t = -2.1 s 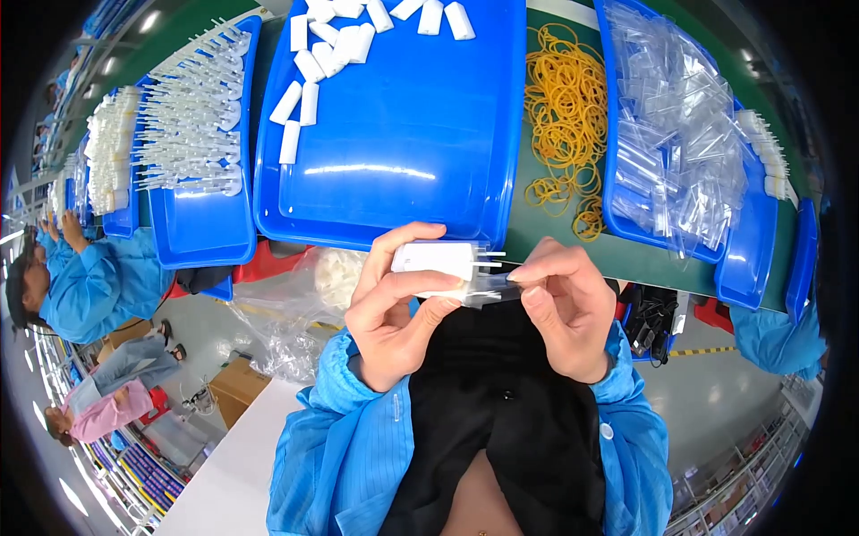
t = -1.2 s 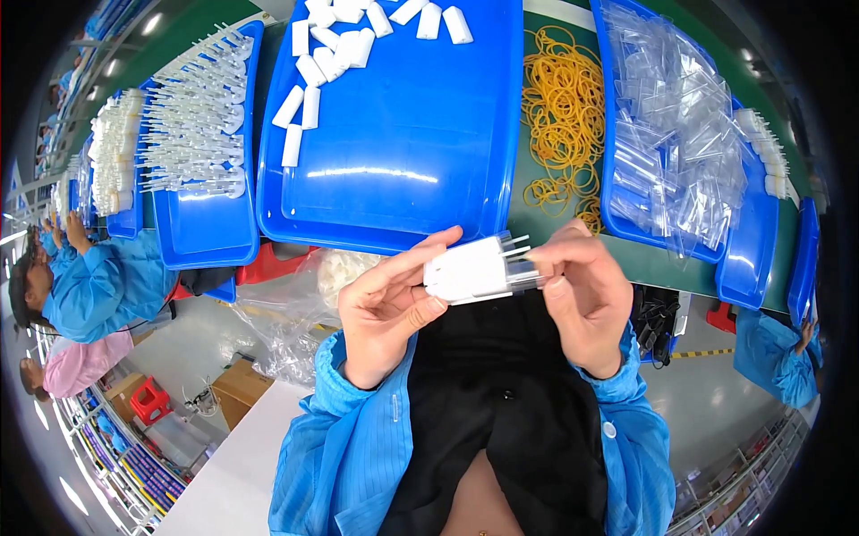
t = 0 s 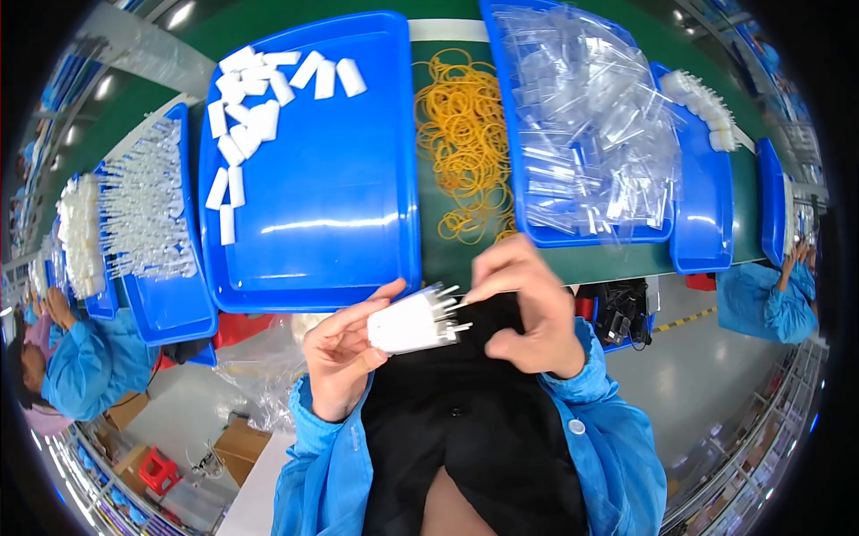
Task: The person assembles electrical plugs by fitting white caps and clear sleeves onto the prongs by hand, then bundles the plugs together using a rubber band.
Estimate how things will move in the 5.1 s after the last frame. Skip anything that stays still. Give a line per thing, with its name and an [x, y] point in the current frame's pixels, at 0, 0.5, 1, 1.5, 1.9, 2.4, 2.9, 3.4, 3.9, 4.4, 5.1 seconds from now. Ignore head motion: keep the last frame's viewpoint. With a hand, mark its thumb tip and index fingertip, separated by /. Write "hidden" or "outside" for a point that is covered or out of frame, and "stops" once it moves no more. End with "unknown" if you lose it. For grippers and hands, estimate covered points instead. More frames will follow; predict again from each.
white capped plug assembly: [408, 323] [413, 311] [409, 313] [394, 310] [388, 307] [376, 313] [369, 313] [392, 313] [396, 320] [408, 317] [422, 326]
clear plastic sleeve: hidden [556, 228] [499, 275] [467, 292] [452, 296] [423, 317] [412, 321] [434, 319] [444, 318] [460, 309] [438, 335]
left hand: [390, 357]/[379, 291] [377, 331]/[390, 283] [390, 346]/[386, 297] [384, 348]/[369, 309] [385, 347]/[364, 308] [400, 340]/[389, 320] [394, 333]/[382, 319] [395, 350]/[366, 287] [392, 361]/[371, 305] [392, 350]/[374, 298] [415, 362]/[401, 294]
right hand: [469, 347]/[482, 302] [550, 238]/[566, 213] [521, 277]/[508, 263] [479, 286]/[468, 271] [462, 296]/[456, 280] [438, 316]/[437, 299] [431, 326]/[422, 313] [439, 319]/[432, 306] [468, 329]/[463, 297] [480, 313]/[468, 289] [454, 339]/[461, 313]

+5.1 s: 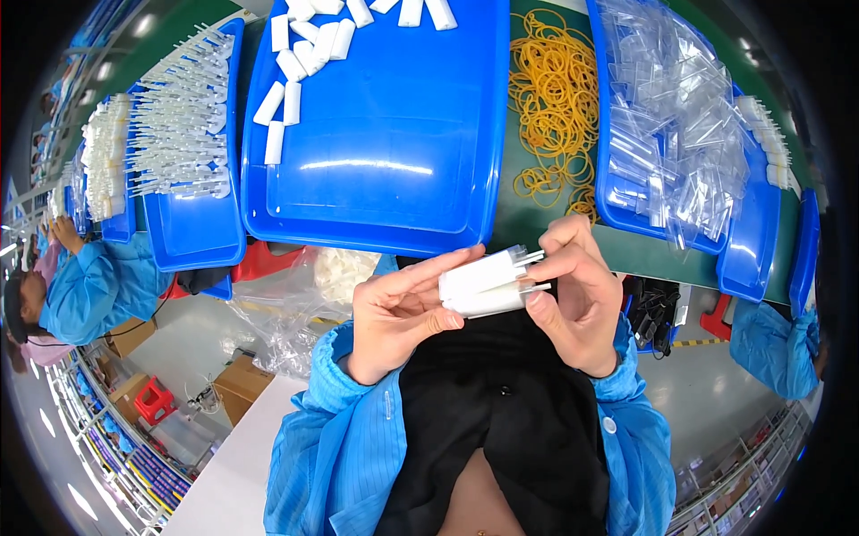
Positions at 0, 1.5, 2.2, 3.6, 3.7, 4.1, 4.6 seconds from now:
white capped plug assembly: [483, 284] [437, 336] [417, 300] [425, 312] [419, 313] [411, 304] [438, 295]
clear plastic sleeve: [676, 237] [676, 237] [686, 256] hidden hidden hidden hidden
left hand: [467, 323]/[464, 246] [474, 383]/[460, 356] [462, 333]/[443, 315] [466, 344]/[448, 333] [458, 344]/[442, 333] [452, 333]/[433, 324] [470, 327]/[452, 312]
right hand: [517, 304]/[528, 277] [693, 279]/[727, 290] [683, 255]/[703, 251] [554, 218]/[567, 207] [551, 217]/[561, 208] [554, 144]/[571, 128] [601, 125]/[614, 125]

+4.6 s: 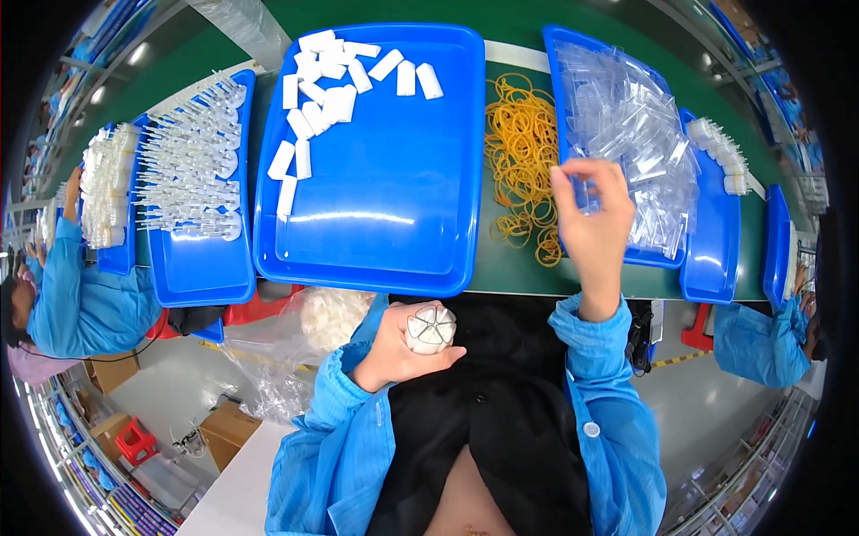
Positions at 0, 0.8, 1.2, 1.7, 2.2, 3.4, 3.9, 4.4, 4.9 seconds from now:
white capped plug assembly: [429, 328] [451, 338] [463, 338] [463, 336] [421, 306] [479, 332] [495, 335] [480, 329] [495, 334]
yellow rubber band: [553, 190] [540, 282] [500, 320] [443, 335] [472, 371] [489, 340] [475, 338] [457, 343] [472, 341]
left hand: [459, 354]/[443, 342] [486, 390]/[466, 350] [496, 364]/[470, 338] [492, 345]/[486, 301] [464, 337]/[453, 310] [515, 353]/[492, 303] [511, 343]/[493, 318] [500, 335]/[491, 300] [504, 378]/[515, 312]
right hand: [561, 174]/[570, 173] [537, 296]/[551, 284] [496, 359]/[488, 294] [469, 363]/[453, 322] [518, 442]/[541, 419] [469, 386]/[478, 305] [483, 359]/[488, 319] [451, 393]/[456, 290] [475, 355]/[463, 327]

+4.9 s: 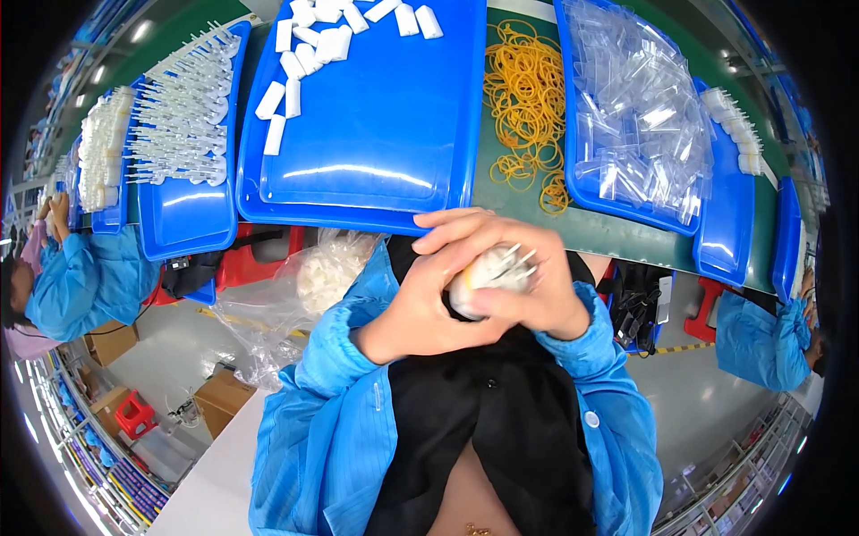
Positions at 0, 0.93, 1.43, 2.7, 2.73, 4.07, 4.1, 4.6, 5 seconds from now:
white capped plug assembly: [491, 277] [478, 252] [476, 274] [739, 165] [740, 166] [752, 160] [751, 155] [746, 149] [746, 149]
yellow rubber band: [464, 284] [488, 263] [497, 290] hidden hidden hidden hidden hidden hidden
left hand: [501, 333]/[515, 255] [483, 288]/[477, 191] [480, 320]/[479, 228] [284, 223]/[290, 204] [276, 212]/[281, 193] [226, 207]/[194, 193] [230, 201]/[197, 188] [216, 199]/[189, 188] [215, 192]/[188, 182]
right hand: [466, 300]/[454, 266] [492, 298]/[537, 218] [511, 325]/[552, 251] [738, 169]/[752, 174] [740, 176]/[753, 182] [764, 163]/[773, 155] [767, 160]/[773, 151] [433, 86]/[393, 72] [342, 102]/[321, 98]

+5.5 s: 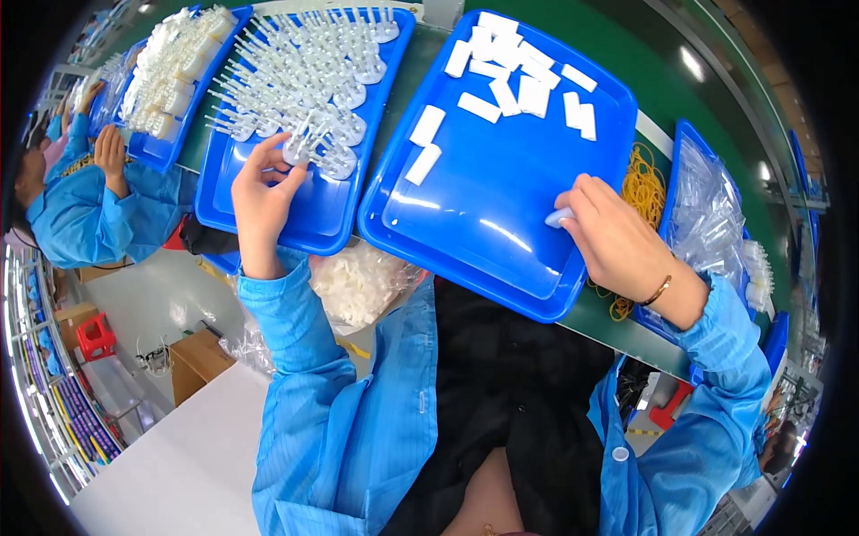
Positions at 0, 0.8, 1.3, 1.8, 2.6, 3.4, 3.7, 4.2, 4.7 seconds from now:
white pronged plug base: [303, 145] [287, 162] [383, 307] [538, 326] [539, 326] [540, 323] [538, 325] [537, 321] [530, 323]
white plastic cap: [560, 217] [565, 317] [572, 326] [643, 337] [628, 335] [616, 334] [612, 331] [598, 335] [557, 338]
left hand: [305, 167]/[291, 138] [301, 177]/[283, 160] [383, 349]/[376, 269] [529, 357]/[533, 294] [534, 357]/[536, 297] [537, 356]/[538, 296] [535, 354]/[540, 298] [536, 350]/[538, 294] [527, 357]/[532, 296]
right hand: [568, 224]/[568, 208] [556, 320]/[560, 307] [567, 324]/[567, 316] [646, 343]/[639, 326] [631, 332]/[625, 318] [618, 330]/[615, 320] [612, 329]/[608, 321] [599, 335]/[595, 327] [569, 348]/[585, 335]

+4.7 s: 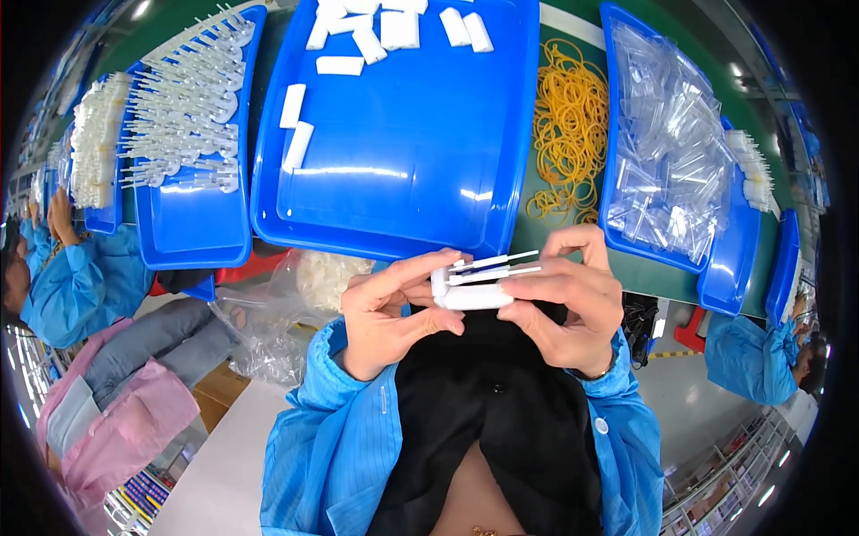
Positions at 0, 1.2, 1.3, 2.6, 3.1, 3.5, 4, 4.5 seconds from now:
white pronged plug base: [459, 281] [412, 272] [420, 276] [430, 284] [422, 282] [426, 289] [427, 293] [342, 278]
white plastic cap: [476, 296] [428, 286] [435, 290] [453, 293] [446, 293] [448, 296] [445, 309] [359, 297]
white plastic cap: [455, 27] [534, 192] [538, 255] [503, 270] [498, 268] [497, 269] [444, 299] [349, 287]
left hand: [464, 321]/[451, 250] [384, 294]/[387, 247] [394, 299]/[394, 249] [427, 317]/[404, 260] [423, 317]/[399, 261] [428, 321]/[407, 268] [426, 320]/[403, 264] [339, 314]/[327, 248]
right hand: [509, 303]/[521, 284] [549, 215]/[553, 200] [560, 269]/[558, 241] [530, 260]/[520, 256] [525, 254]/[513, 245] [528, 250]/[512, 244] [466, 307]/[475, 281] [386, 172]/[381, 133]

